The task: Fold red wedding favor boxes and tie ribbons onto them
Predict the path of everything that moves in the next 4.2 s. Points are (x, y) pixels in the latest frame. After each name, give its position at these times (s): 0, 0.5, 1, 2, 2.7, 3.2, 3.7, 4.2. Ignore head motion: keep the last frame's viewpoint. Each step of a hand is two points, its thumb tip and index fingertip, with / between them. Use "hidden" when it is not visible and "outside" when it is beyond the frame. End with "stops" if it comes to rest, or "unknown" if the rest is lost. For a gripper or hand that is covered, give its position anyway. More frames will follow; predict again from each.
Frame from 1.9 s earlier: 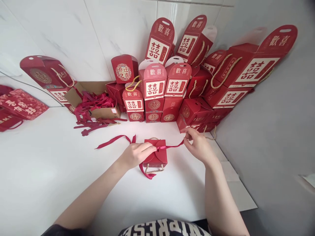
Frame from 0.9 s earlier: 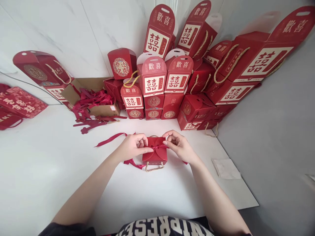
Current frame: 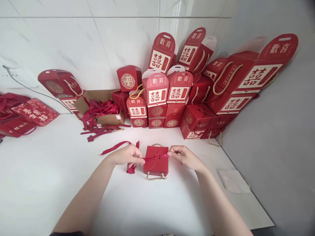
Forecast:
left hand: (145, 162)/(139, 166) (143, 166)/(142, 169) (154, 154)/(155, 157) (148, 164)/(148, 149) (149, 175)/(154, 145) (146, 163)/(137, 164) (146, 154)/(138, 158) (142, 164)/(140, 166)
right hand: (168, 152)/(174, 159) (167, 154)/(173, 160) (167, 154)/(169, 160) (162, 156)/(166, 154) (163, 176)/(157, 145) (165, 153)/(170, 156) (165, 156)/(166, 154) (167, 158)/(169, 159)

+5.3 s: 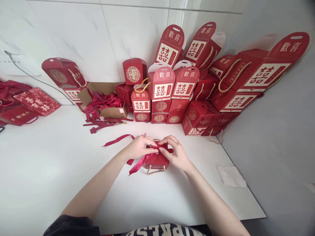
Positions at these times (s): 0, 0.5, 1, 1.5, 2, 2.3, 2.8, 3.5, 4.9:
left hand: (159, 151)/(159, 153) (158, 152)/(153, 150) (158, 147)/(154, 151) (158, 147)/(154, 150) (157, 151)/(160, 150) (156, 151)/(158, 152) (155, 148)/(150, 152) (156, 150)/(154, 153) (156, 154)/(150, 155)
right hand: (160, 148)/(159, 146) (160, 147)/(157, 149) (159, 150)/(160, 149) (162, 152)/(159, 155) (161, 152)/(163, 152) (163, 150)/(162, 150) (160, 150)/(159, 150) (165, 152)/(164, 152) (169, 151)/(168, 152)

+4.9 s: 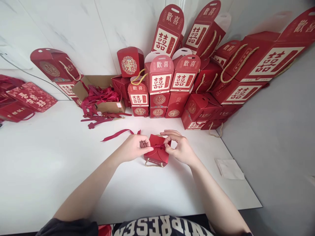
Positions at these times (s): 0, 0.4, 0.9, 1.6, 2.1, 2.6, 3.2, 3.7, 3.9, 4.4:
left hand: (153, 149)/(148, 150) (149, 148)/(145, 148) (151, 148)/(146, 148) (148, 147)/(143, 149) (142, 151)/(147, 160) (147, 145)/(150, 145) (149, 146)/(155, 147) (149, 143)/(153, 141) (149, 142)/(151, 143) (155, 147)/(149, 151)

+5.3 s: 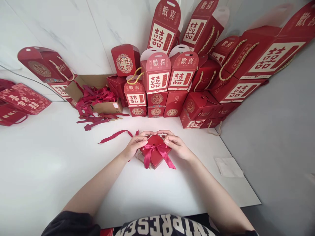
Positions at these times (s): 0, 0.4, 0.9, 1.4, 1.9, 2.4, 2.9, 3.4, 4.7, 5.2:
left hand: (149, 142)/(143, 149) (154, 148)/(149, 148) (149, 140)/(139, 150) (150, 144)/(142, 149) (149, 144)/(146, 143) (146, 149)/(145, 150) (143, 154)/(139, 165) (149, 151)/(147, 147) (147, 144)/(139, 149) (150, 144)/(139, 149)
right hand: (165, 141)/(166, 149) (171, 135)/(173, 145) (166, 162)/(168, 168) (174, 164)/(175, 164) (172, 136)/(160, 138) (159, 145)/(165, 151) (161, 142)/(165, 150) (162, 141)/(164, 150) (166, 140)/(165, 143) (163, 145)/(164, 151)

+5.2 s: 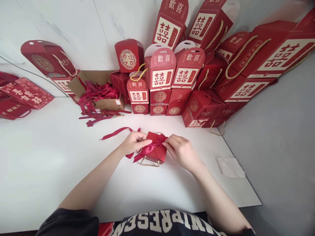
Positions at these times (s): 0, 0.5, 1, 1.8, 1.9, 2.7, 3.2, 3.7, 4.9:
red favor box with gold rope handles: (155, 148) (157, 148) (155, 154) (152, 158) (153, 157) (154, 148) (154, 148) (158, 153) (64, 127)
crimson satin ribbon: (155, 144) (158, 145) (151, 150) (154, 153) (154, 157) (154, 144) (155, 144) (160, 147) (55, 121)
left hand: (152, 141)/(140, 146) (152, 140)/(140, 144) (149, 137)/(145, 145) (157, 149)/(144, 145) (157, 150)/(143, 146) (157, 144)/(143, 144) (157, 150)/(145, 147) (149, 142)/(141, 147) (73, 135)/(41, 125)
right hand: (165, 143)/(165, 149) (167, 146)/(173, 155) (157, 156)/(159, 149) (168, 158)/(166, 158) (171, 144)/(168, 146) (161, 156)/(160, 136) (161, 154)/(163, 135) (172, 139)/(170, 135) (169, 145)/(168, 146)

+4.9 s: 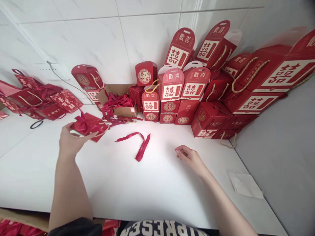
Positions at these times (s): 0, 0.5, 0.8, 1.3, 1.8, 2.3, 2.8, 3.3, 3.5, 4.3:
red favor box with gold rope handles: (92, 127) (82, 127) (73, 126) (49, 125) stops
crimson satin ribbon: (86, 121) (77, 121) (69, 120) (48, 119) stops
crimson satin ribbon: (139, 133) (139, 133) (139, 133) (141, 136) (132, 119) (134, 129) (159, 139) (174, 162) (176, 171) (199, 154)
red favor box with red rope handles: (212, 115) (212, 115) (212, 115) (211, 113) (208, 114) (171, 131) (163, 138) stops
right hand: (177, 151)/(176, 152) (177, 152)/(176, 154) (179, 148)/(177, 147) (205, 114)/(219, 112) (207, 113)/(213, 113) (178, 134)/(179, 133) (164, 128)/(160, 131) (186, 116)/(177, 119) (208, 108)/(199, 110) unknown

